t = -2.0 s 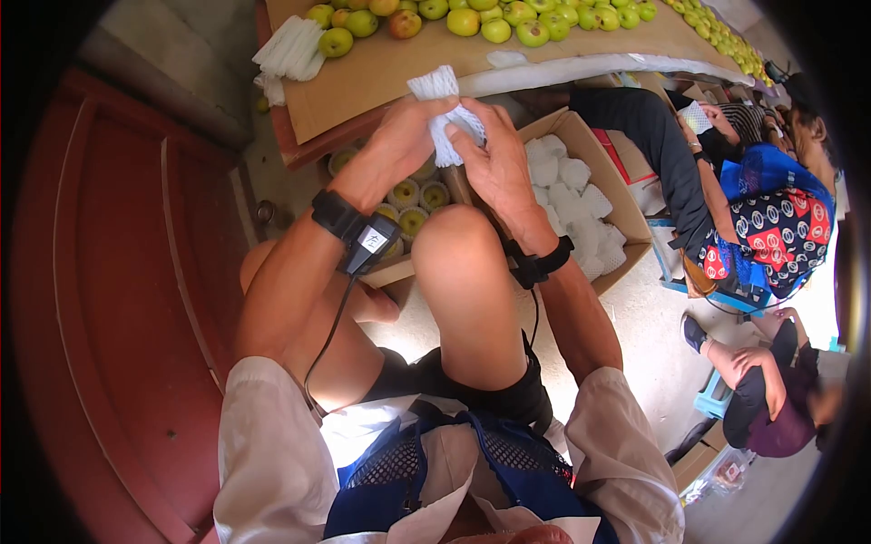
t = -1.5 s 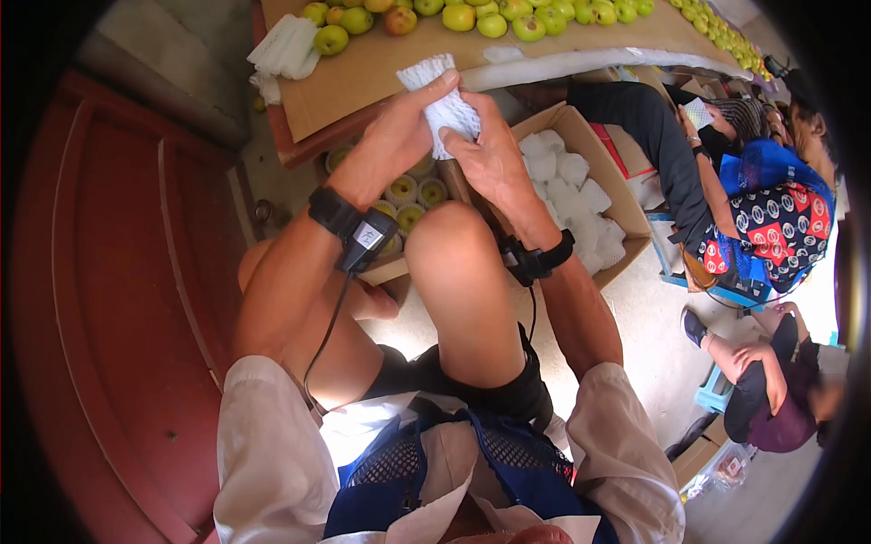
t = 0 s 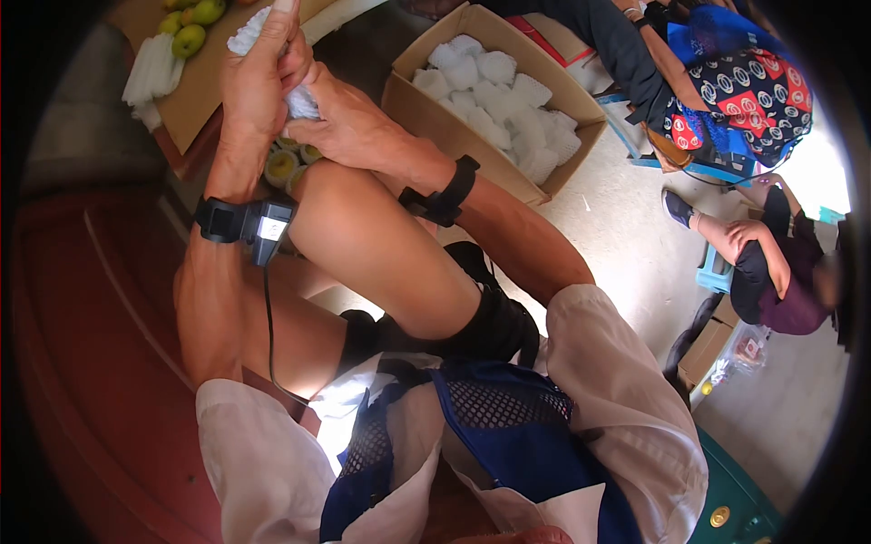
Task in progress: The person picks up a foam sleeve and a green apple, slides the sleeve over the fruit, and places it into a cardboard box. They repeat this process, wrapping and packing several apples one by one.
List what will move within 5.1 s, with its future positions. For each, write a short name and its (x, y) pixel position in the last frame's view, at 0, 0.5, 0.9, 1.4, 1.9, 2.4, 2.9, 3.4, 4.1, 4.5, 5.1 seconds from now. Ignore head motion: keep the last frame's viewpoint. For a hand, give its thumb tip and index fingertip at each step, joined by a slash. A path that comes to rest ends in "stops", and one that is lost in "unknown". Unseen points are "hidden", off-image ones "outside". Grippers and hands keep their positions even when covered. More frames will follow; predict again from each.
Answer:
bundle of white foam sleeves: (276, 64) (228, 85) (228, 87) (225, 98) (281, 85) (287, 97) (274, 94) (277, 92) (269, 91) (264, 93) (274, 99)
white foam net sleeve: hidden hidden (542, 158) (542, 153) (494, 92) (359, 68) (346, 54) (340, 43) (337, 72) (345, 89) (329, 87)
left hand: (279, 2)/(283, 43) (217, 15)/(217, 64) (223, 14)/(213, 60) (223, 16)/(216, 52) (332, 53)/(328, 54) (336, 76)/(334, 71) (299, 66)/(312, 45) (295, 67)/(307, 29) (289, 81)/(295, 42) (290, 82)/(284, 55) (308, 76)/(292, 62)
right hand: (297, 122)/(296, 75) (518, 118)/(516, 112) (553, 149)/(557, 142) (562, 152)/(565, 136) (521, 88)/(512, 71) (387, 54)/(386, 37) (393, 40)/(379, 28) (400, 23)/(378, 0) (370, 28)/(344, 51) (355, 74)/(342, 63) (330, 63)/(344, 51)

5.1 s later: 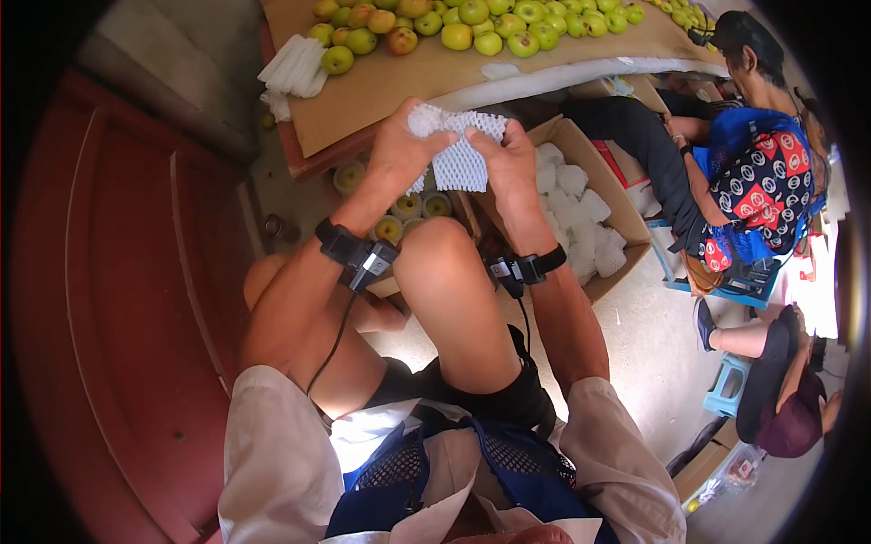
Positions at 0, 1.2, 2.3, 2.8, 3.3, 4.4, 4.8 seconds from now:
bundle of white foam sleeves: (421, 140) (432, 130) (441, 120) (446, 131) (442, 105) (410, 130) (416, 149)
white foam net sleeve: (464, 150) (461, 119) hidden hidden hidden hidden hidden
white foam net sleeve: hidden hidden hidden hidden hidden (584, 239) (553, 194)
left hand: (453, 134)/(443, 118) (454, 101)/(459, 93) (460, 80)/(448, 76) (466, 99)/(469, 102) (487, 92)/(476, 88) (443, 77)/(424, 90) (464, 123)/(449, 125)
right hand: (470, 132)/(479, 126) (462, 129)/(464, 110) (427, 154)/(421, 138) (436, 164)/(428, 155) (419, 153)/(426, 142) (571, 241)/(584, 240) (566, 199)/(563, 200)

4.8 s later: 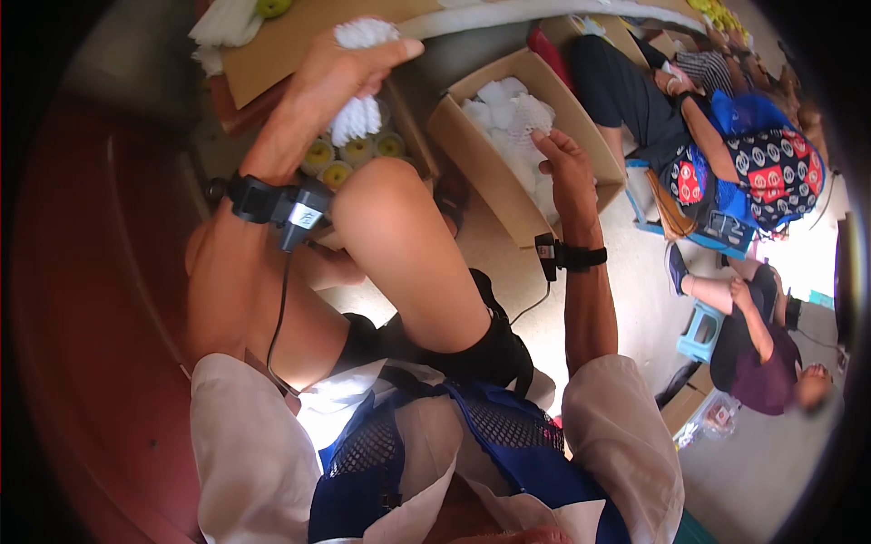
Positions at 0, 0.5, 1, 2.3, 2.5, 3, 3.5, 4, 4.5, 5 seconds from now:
bundle of white foam sleeves: (358, 82) (374, 80) (381, 50) (334, 75) (336, 80) (337, 87) (339, 88) (343, 75) (369, 88) (366, 88)
white foam net sleeve: (523, 129) (439, 54) (404, 56) (410, 54) (410, 52) (416, 46) (415, 54) (399, 77) (419, 84) (435, 89)
left hand: (417, 47)/(398, 52) (421, 66)/(405, 50) (388, 71)/(376, 39) (368, 60)/(353, 42) (372, 58)/(357, 43) (369, 53)/(360, 43) (360, 48)/(363, 52) (368, 62)/(359, 43) (376, 86)/(387, 57) (378, 89)/(380, 60)
right hand: (538, 134)/(534, 136) (463, 65)/(457, 59) (426, 57)/(430, 43) (454, 47)/(429, 31) (448, 43)/(422, 27) (456, 58)/(460, 34) (457, 61)/(454, 39) (407, 74)/(408, 44) (432, 52)/(425, 56) (458, 57)/(444, 54)

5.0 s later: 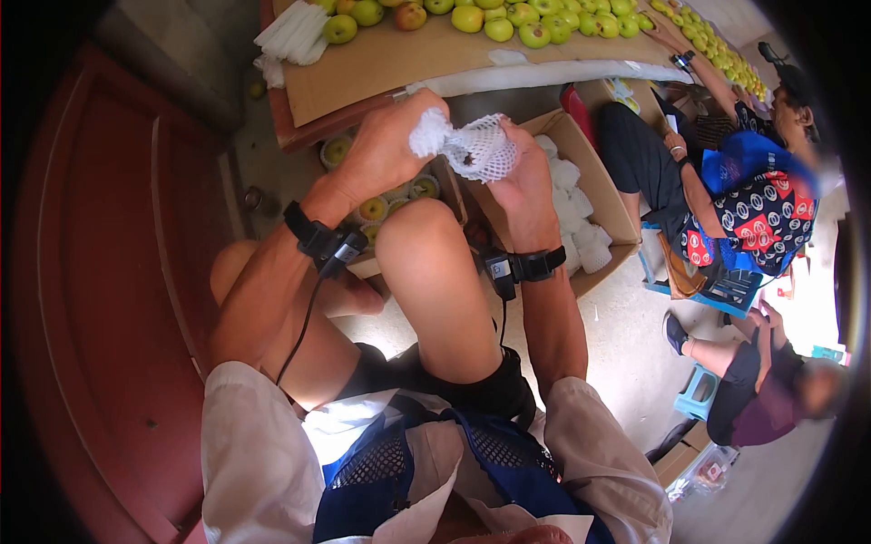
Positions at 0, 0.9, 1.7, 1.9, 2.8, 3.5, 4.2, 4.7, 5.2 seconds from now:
bundle of white foam sleeves: (423, 139) (393, 132) (388, 122) (410, 119) (394, 133) (392, 124) (403, 121) (399, 125) (394, 127)
white foam net sleeve: (482, 148) (460, 111) (467, 107) (467, 108) (454, 127) (448, 132) (454, 121) (444, 116) (431, 122)
left hand: (433, 142)/(440, 116) (414, 104)/(412, 101) (424, 106)/(409, 92) (445, 123)/(426, 86) (429, 112)/(418, 99) (428, 118)/(414, 98) (442, 112)/(422, 92) (427, 97)/(410, 87) (419, 98)/(402, 85)
right hand: (504, 120)/(491, 115) (490, 130)/(490, 121) (498, 121)/(495, 114) (492, 121)/(489, 115) (489, 128)/(501, 107) (464, 134)/(490, 99) (462, 114)/(462, 105) (458, 117)/(466, 98) (442, 127)/(441, 98)

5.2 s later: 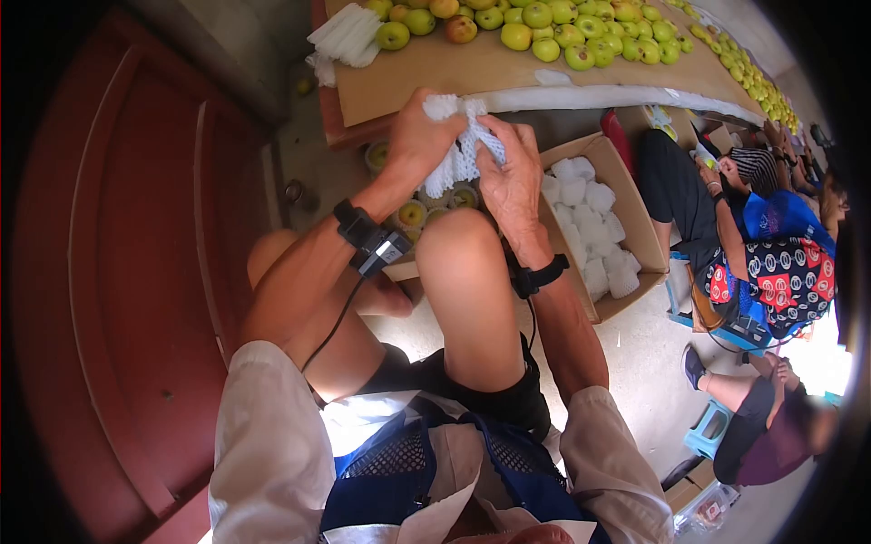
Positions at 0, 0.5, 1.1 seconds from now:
right hand: (485, 149)/(485, 121) (488, 151)/(489, 122) (507, 140)/(503, 135)

